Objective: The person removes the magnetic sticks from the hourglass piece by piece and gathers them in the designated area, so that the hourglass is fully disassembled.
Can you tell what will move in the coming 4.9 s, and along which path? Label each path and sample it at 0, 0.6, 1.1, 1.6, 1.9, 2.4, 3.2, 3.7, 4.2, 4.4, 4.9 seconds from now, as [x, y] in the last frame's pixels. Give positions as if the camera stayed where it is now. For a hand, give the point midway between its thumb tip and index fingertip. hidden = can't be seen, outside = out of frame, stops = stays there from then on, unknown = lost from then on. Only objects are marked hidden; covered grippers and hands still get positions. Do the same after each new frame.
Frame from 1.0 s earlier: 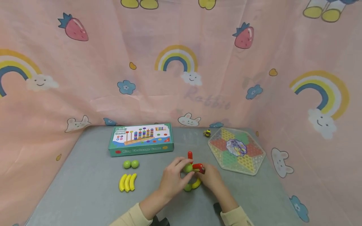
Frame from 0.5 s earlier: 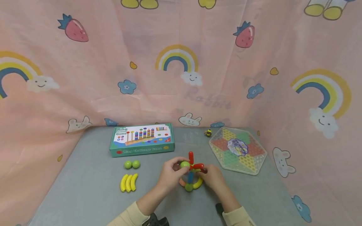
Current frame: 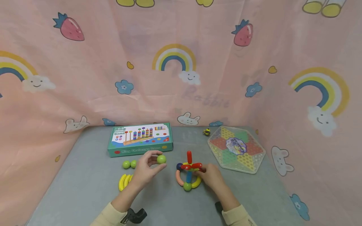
green magnetic ball: [162, 159] [143, 158] [141, 163] stops
red magnetic stick: [197, 166] [197, 166] [197, 166] [197, 166] [197, 166] [196, 165] [208, 162] [219, 177] [216, 186] stops
red magnetic stick: [189, 157] [189, 157] [189, 157] [189, 157] [189, 157] [189, 157] [185, 159] [184, 161] [185, 162] [185, 162] [188, 163]
red magnetic stick: [186, 167] [186, 167] [186, 167] [186, 167] [186, 167] [186, 167] [178, 166] [174, 164] [174, 164] [174, 164] [177, 162]
blue magnetic stick: [189, 177] [189, 177] [189, 177] [189, 177] [189, 177] [189, 177] [178, 177] [173, 176] stops
yellow curved magnetic stick: [197, 183] [197, 183] [197, 183] [197, 183] [197, 183] [197, 183] [185, 188] [179, 189] stops
magnetic base of colored balls and curved sticks: [187, 176] [187, 176] [187, 176] [187, 176] [187, 176] [187, 176] [182, 177] stops
left hand: [170, 158] [152, 158] [148, 162] [150, 160] [162, 159] [188, 176] [181, 174] [177, 174] [176, 172] [176, 174] [179, 174]
right hand: [200, 172] [201, 172] [201, 172] [204, 165] [200, 166] [198, 165] [210, 157] [221, 173] [219, 182] [219, 182] [216, 165]

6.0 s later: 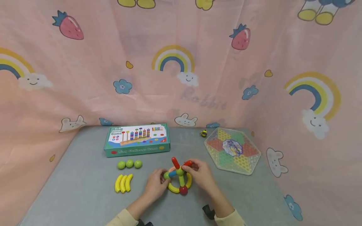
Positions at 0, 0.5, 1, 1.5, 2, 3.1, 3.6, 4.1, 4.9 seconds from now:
red magnetic stick: [188, 164] [192, 165] [207, 168] [218, 177] [216, 184] stops
red magnetic stick: [175, 163] [175, 163] [176, 160] [178, 160] [179, 160] [183, 162] [183, 161] [189, 159] [221, 176]
light green magnetic stick: [182, 181] [182, 180] [179, 180] [178, 179] [177, 179] [174, 178] [174, 178] [173, 178] [171, 177]
red magnetic stick: hidden hidden [185, 170] [185, 171] [185, 172] [185, 177] [186, 178] [185, 178] [182, 183]
yellow curved magnetic stick: [173, 189] [173, 189] [171, 186] [170, 182] [169, 182] [169, 174] [170, 173] [170, 173] [172, 171]
right hand: [188, 165] [193, 165] [210, 164] [222, 174] [221, 181] [204, 156] [185, 160] [191, 158] [224, 172]

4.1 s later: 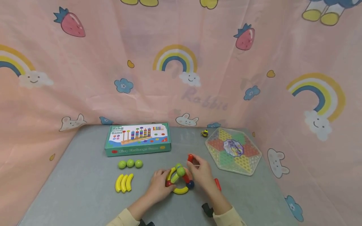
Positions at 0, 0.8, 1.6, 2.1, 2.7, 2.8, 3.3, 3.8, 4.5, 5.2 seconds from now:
red magnetic stick: [191, 159] [223, 177] [221, 185] stops
green magnetic ball: [181, 171] [181, 174] [181, 173] [181, 173] [181, 174] [181, 174] [180, 174] [177, 171] [163, 161] [147, 161]
left hand: [179, 177] [177, 177] [177, 176] [184, 171] [189, 176] [188, 176] [189, 176] [188, 171] [173, 160] [155, 160]
right hand: [193, 158] [226, 172] [227, 178] [207, 168] [188, 170] stops

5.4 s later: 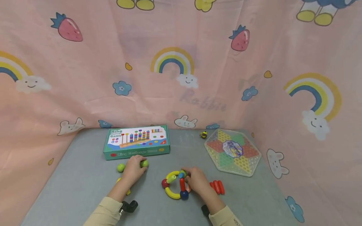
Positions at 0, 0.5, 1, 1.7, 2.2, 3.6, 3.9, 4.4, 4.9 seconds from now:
blue magnetic stick: [182, 175] [182, 175] [181, 175] [186, 169] [201, 164] [226, 184] stops
light green magnetic stick: [171, 179] [171, 179] [171, 179] [173, 178] [174, 174] [175, 171] [175, 171] [178, 171] [181, 172]
red magnetic stick: [182, 185] [182, 185] [182, 185] [183, 184] [179, 185] [173, 183] [172, 183] [170, 181] [172, 180]
yellow curved magnetic stick: [173, 173] [173, 173] [173, 173] [175, 172] [179, 172] [182, 173] [182, 174] [185, 177] [188, 180]
left hand: [153, 163] [161, 162] [175, 181] [176, 180] [175, 174] [177, 180] stops
right hand: [189, 173] [190, 170] [186, 174] [188, 170] [205, 162] [230, 180] [229, 181] [228, 167] [205, 165]

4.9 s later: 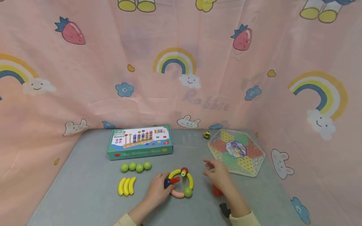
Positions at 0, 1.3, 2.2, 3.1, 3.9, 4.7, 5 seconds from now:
light green magnetic stick: [184, 173] [192, 167] [227, 175] [232, 186] hidden [232, 186] [232, 186]
red magnetic stick: [175, 180] [175, 179] [176, 175] [180, 175] [183, 175] [185, 174] [187, 173]
yellow curved magnetic stick: [191, 180] [191, 186] [188, 192] [185, 197] [177, 198] [172, 193] [172, 193]
right hand: [208, 165] [195, 168] [232, 176] [239, 179] [211, 171] [186, 176] [187, 174]

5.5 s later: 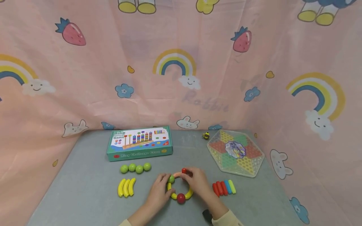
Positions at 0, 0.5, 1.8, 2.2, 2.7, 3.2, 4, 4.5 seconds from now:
red magnetic stick: [186, 171] [198, 172] [236, 186] stops
yellow curved magnetic stick: [172, 194] [171, 192] [171, 190] [171, 189] [169, 189] [167, 189] [145, 183] [139, 187]
left hand: [179, 181] [177, 181] [179, 186] [180, 187] [177, 187] [174, 187] [153, 182] [149, 185]
right hand: [186, 171] [201, 168] [241, 179] [222, 173] [196, 180] stops

